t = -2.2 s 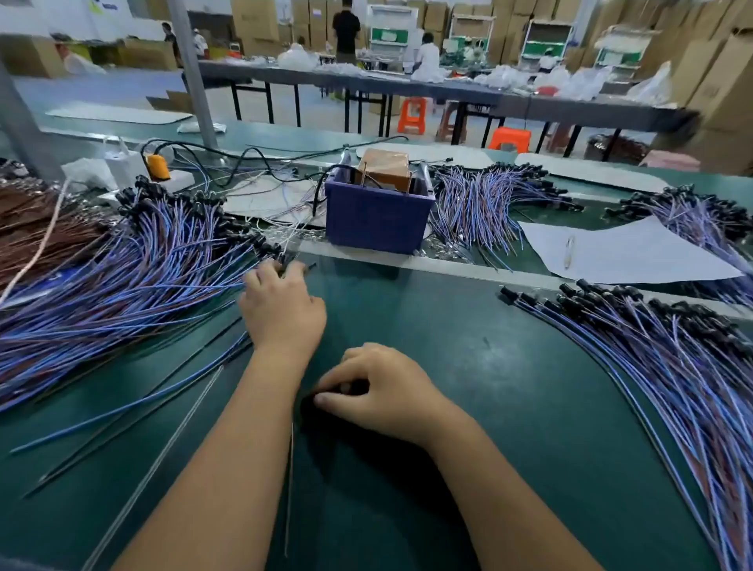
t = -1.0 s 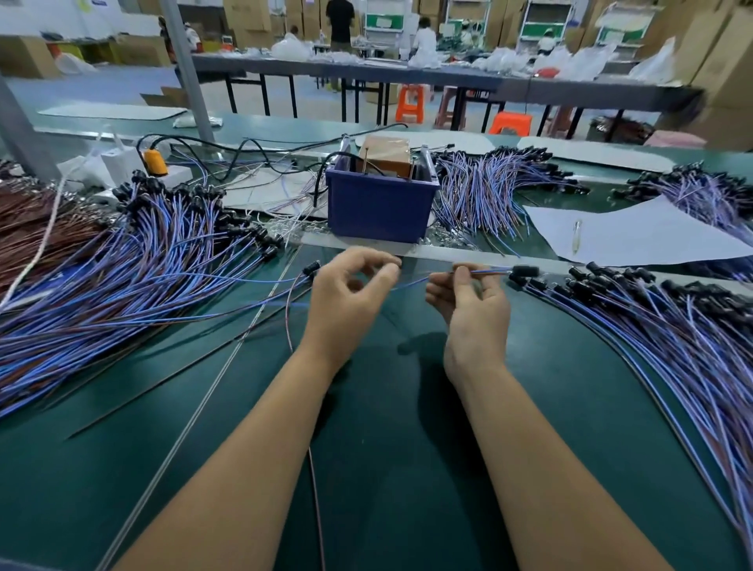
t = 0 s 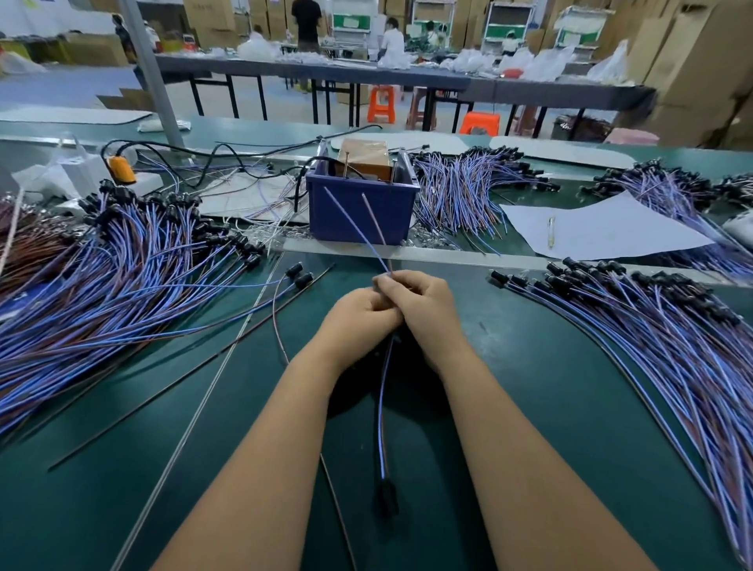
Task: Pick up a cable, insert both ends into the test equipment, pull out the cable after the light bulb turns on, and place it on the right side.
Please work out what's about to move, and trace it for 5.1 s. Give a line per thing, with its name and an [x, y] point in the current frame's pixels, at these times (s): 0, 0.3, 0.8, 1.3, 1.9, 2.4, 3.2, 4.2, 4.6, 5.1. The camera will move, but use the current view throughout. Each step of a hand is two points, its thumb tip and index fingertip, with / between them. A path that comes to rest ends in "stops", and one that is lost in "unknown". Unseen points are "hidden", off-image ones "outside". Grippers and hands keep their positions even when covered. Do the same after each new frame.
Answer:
blue and brown cable with bulb: [387, 347] [392, 339] [388, 330] [351, 332] [338, 318] [338, 317] stops
left hand: [406, 311]/[411, 321] [396, 303]/[415, 298] [381, 290]/[395, 288] [339, 252]/[350, 257] [319, 257]/[330, 265] [312, 258]/[324, 264] [318, 258]/[326, 263] stops
right hand: [381, 280]/[373, 285] [385, 276]/[374, 275] [391, 274]/[378, 280] [412, 256]/[408, 245] [408, 256]/[404, 245] [413, 256]/[408, 244] [416, 252]/[413, 237] [416, 253]/[414, 239] [410, 254]/[409, 239] [410, 256]/[407, 241]

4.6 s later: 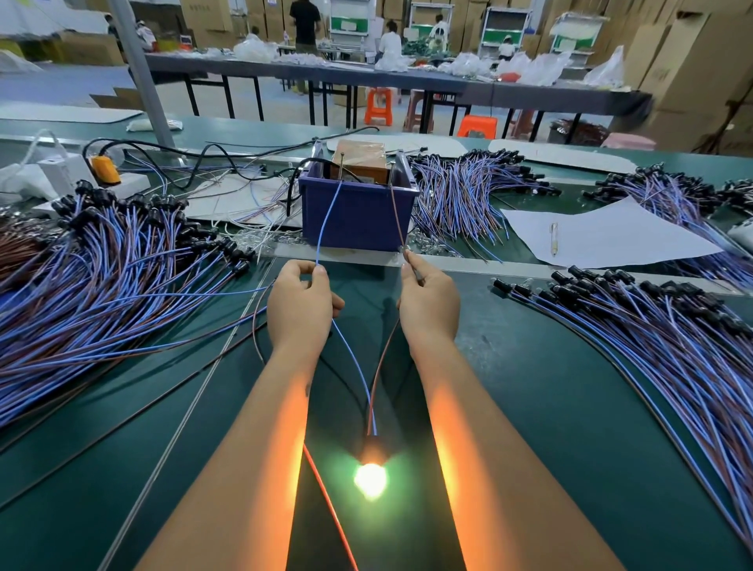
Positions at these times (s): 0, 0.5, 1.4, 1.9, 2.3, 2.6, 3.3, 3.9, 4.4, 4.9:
blue and brown cable with bulb: [335, 324] [334, 324] [334, 323] [385, 332] [369, 328] [352, 274] [415, 280] [542, 378] [719, 429] hidden
left hand: [315, 266]/[323, 271] [314, 266]/[321, 270] [313, 266]/[320, 269] [381, 287]/[397, 289] [349, 264]/[355, 273] [316, 255]/[322, 262] [397, 323]/[410, 308] [530, 346]/[516, 328] [701, 389]/[698, 360] [490, 348]/[539, 345]
right hand: [409, 262]/[407, 246] [408, 264]/[405, 248] [407, 261]/[404, 245] [388, 274]/[384, 255] [372, 283]/[360, 252] [348, 294]/[350, 256] [441, 245]/[422, 253] [500, 262]/[484, 280] [679, 326]/[670, 326] [530, 295]/[501, 277]

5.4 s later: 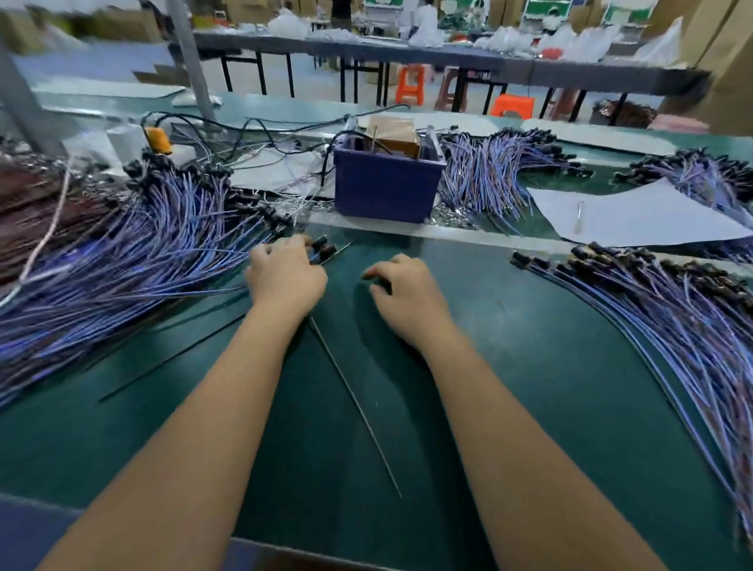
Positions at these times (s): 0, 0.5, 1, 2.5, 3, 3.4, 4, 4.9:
blue and brown cable with bulb: [308, 316] [304, 306] [331, 278] [427, 332] [416, 313] [402, 289] [422, 302] [423, 298]
blue and brown cable with bulb: [206, 294] [243, 275] [292, 273] [299, 276] stops
left hand: [306, 269]/[307, 242] [309, 246]/[316, 222] [403, 244]/[406, 227] [425, 294]/[468, 296] [414, 250]/[427, 248] [354, 224]/[367, 224] [352, 223]/[361, 222] [362, 221]/[371, 219]
right hand: [375, 284]/[363, 275] [375, 280]/[359, 275] [411, 229]/[365, 245] [465, 236]/[442, 237] [416, 245]/[395, 256] [436, 226]/[419, 249] [444, 227]/[431, 230] [422, 226]/[414, 220]

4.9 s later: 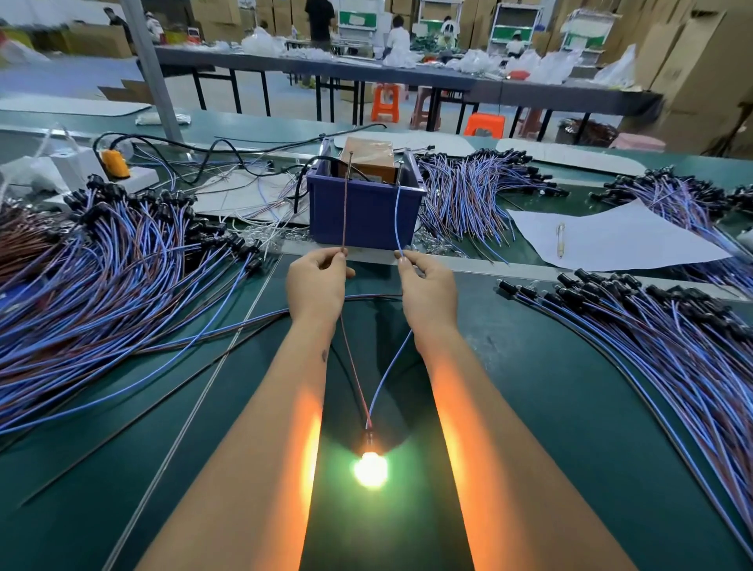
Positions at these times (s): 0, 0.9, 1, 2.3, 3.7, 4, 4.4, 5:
blue and brown cable with bulb: [407, 336] [408, 333] [408, 333] [385, 302] [656, 366] outside hidden hidden
blue and brown cable with bulb: [265, 317] [265, 317] [265, 317] [265, 317] [265, 317] [265, 317] [265, 317] [366, 272]
left hand: [339, 252]/[348, 250] [343, 253]/[354, 254] [343, 253]/[354, 255] [335, 239]/[336, 245] [603, 400]/[633, 399] [678, 438]/outside [445, 315]/[464, 290] [342, 280]/[362, 291]
right hand: [404, 257]/[395, 250] [403, 257]/[396, 249] [403, 256]/[396, 248] [360, 303]/[360, 244] [641, 243]/[636, 279] [682, 309]/[675, 303] [500, 279]/[486, 253] [425, 302]/[425, 307]

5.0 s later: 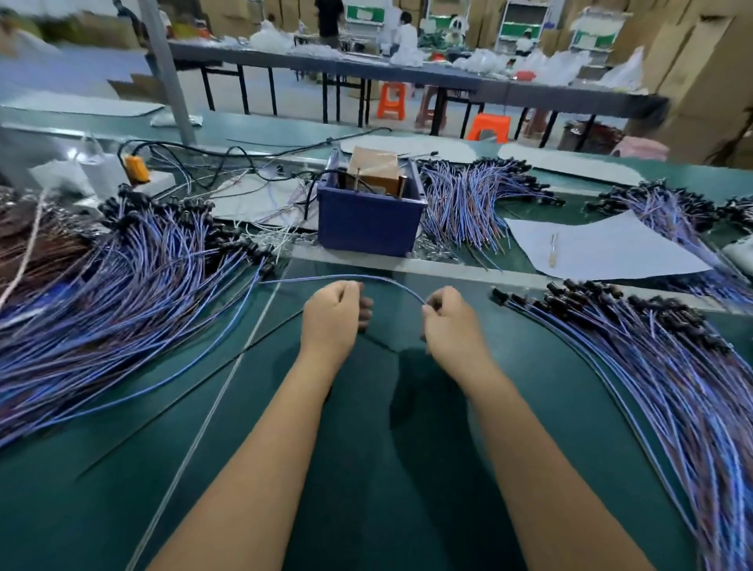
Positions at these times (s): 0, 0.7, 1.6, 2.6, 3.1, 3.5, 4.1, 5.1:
blue and brown cable with bulb: [371, 278] [374, 313] [425, 334] [409, 332] [410, 331] [409, 329] [389, 327] [379, 278]
left hand: [349, 286]/[367, 296] [381, 287]/[386, 281] [342, 266]/[346, 266] [353, 273]/[358, 271] [355, 273]/[360, 272] [355, 272]/[360, 271] [369, 272]/[376, 274] [339, 271]/[338, 271]
right hand: [424, 307]/[423, 312] [385, 282]/[389, 276] [434, 274]/[424, 271] [413, 268]/[404, 258] [412, 268]/[404, 259] [410, 268]/[402, 259] [378, 294]/[371, 285] [409, 269]/[393, 270]

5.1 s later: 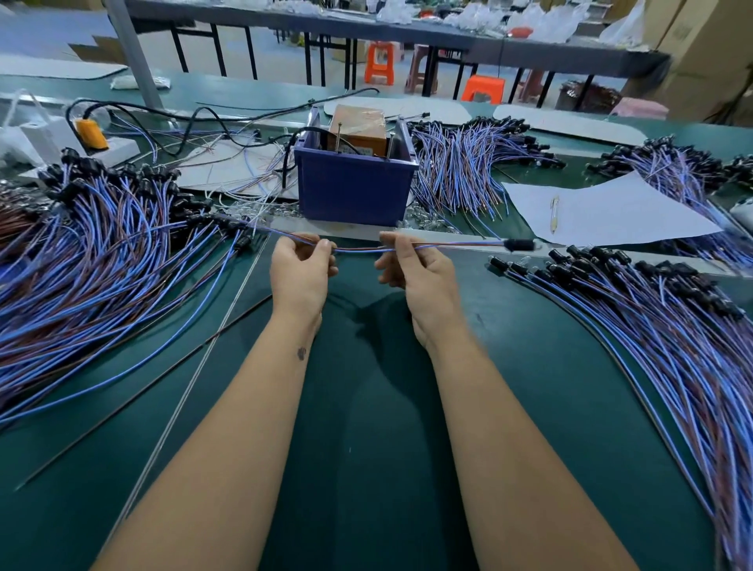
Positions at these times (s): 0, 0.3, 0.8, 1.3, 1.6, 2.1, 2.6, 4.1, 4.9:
blue and brown cable with bulb: [365, 250] [401, 267] [632, 364] hidden hidden hidden hidden hidden hidden
left hand: [320, 243]/[319, 243] [366, 262]/[368, 258] [609, 373]/[626, 379] [580, 356]/[598, 348] [531, 311]/[528, 292] [596, 310]/[590, 292] [427, 279]/[441, 279] [163, 241]/[112, 200] [211, 221]/[214, 227]
right hand: [398, 239]/[380, 239] [441, 250]/[419, 259] [603, 253]/[587, 276] [612, 297]/[609, 277] [549, 313]/[547, 300] [627, 336]/[610, 307] [465, 294]/[463, 282] [340, 299]/[337, 278] [346, 299]/[338, 287]

